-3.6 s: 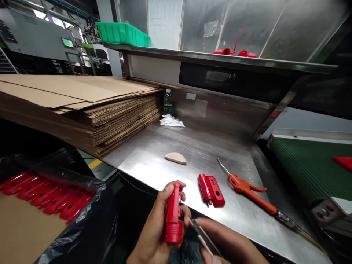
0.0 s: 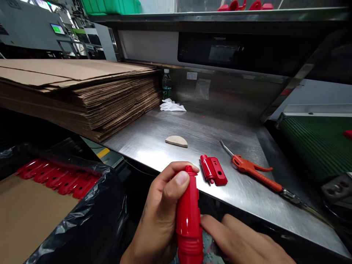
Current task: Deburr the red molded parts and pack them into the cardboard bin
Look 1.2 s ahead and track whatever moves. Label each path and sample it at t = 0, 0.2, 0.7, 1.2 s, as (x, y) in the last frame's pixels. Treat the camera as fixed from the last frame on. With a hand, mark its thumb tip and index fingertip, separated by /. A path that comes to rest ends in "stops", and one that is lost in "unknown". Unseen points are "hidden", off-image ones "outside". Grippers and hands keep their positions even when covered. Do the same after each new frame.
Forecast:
red molded plastic part: (189, 216) (186, 211) (169, 197) hidden
slim utility knife: hidden hidden (219, 175) (201, 146)
left hand: (187, 169)/(196, 173) (183, 167)/(194, 171) (171, 174)/(165, 160) unknown

